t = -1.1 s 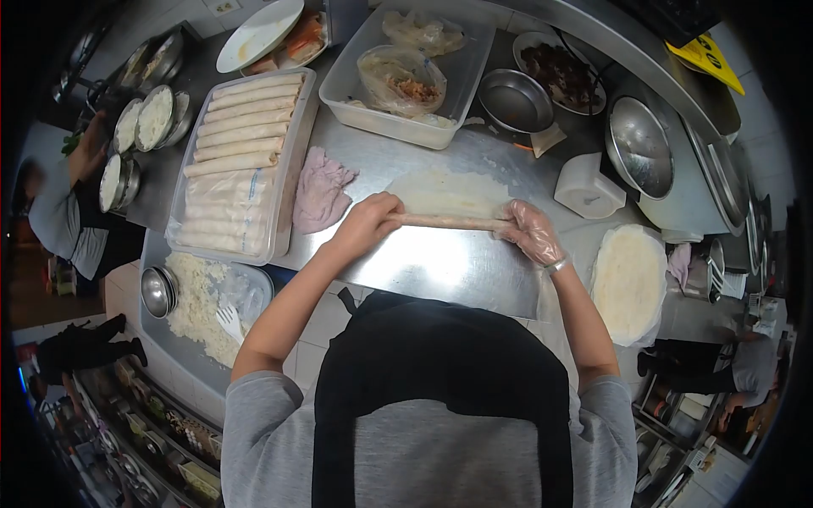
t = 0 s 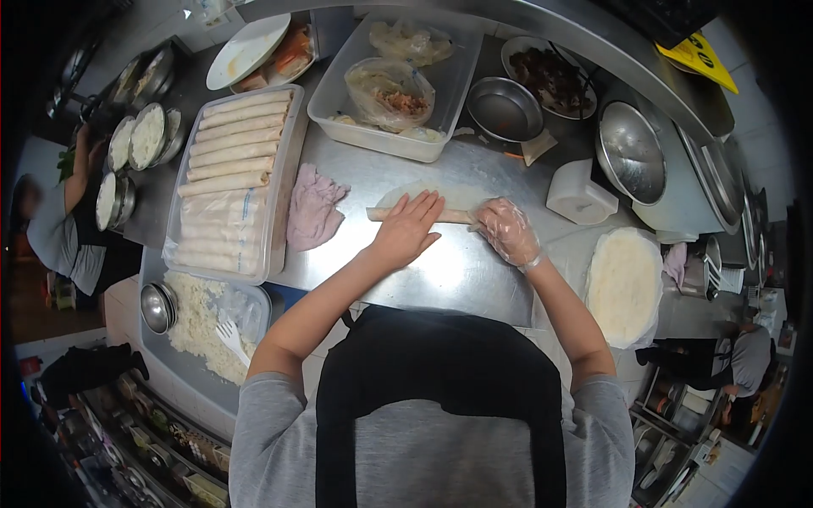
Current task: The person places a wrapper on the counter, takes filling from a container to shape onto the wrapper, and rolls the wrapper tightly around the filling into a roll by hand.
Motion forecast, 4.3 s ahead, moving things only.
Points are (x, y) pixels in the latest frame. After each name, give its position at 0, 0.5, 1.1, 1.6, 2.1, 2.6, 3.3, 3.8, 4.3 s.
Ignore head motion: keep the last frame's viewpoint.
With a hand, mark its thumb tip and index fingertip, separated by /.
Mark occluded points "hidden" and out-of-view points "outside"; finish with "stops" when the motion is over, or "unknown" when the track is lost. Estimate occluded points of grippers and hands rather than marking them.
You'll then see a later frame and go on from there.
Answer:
left hand: (435, 230)/(440, 194) (432, 219)/(454, 199) (448, 256)/(452, 218) (443, 259)/(436, 217) stops
right hand: (477, 224)/(478, 213) (476, 214)/(478, 203) (498, 138)/(504, 138) (479, 136)/(497, 140) (448, 205)/(459, 186) (472, 222)/(488, 203) (488, 110)/(502, 103) (484, 207)/(501, 199) (472, 213)/(487, 200)

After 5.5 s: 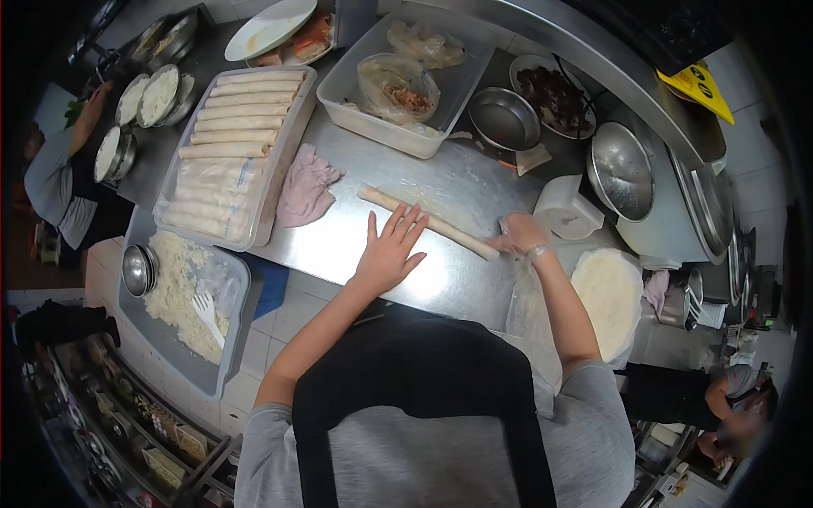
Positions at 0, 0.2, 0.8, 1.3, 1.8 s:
long spring roll in a thin wrapper: (429, 221) (428, 221) (427, 218) (429, 203) (429, 209)
left hand: (423, 251)/(424, 213) (424, 251)/(424, 215) (414, 237)/(425, 208) (417, 213)/(435, 199) (423, 210)/(434, 204)
right hand: (483, 239)/(505, 227) (474, 220)/(497, 212) (474, 221)/(483, 212) (457, 213)/(456, 207) (451, 214)/(451, 209)

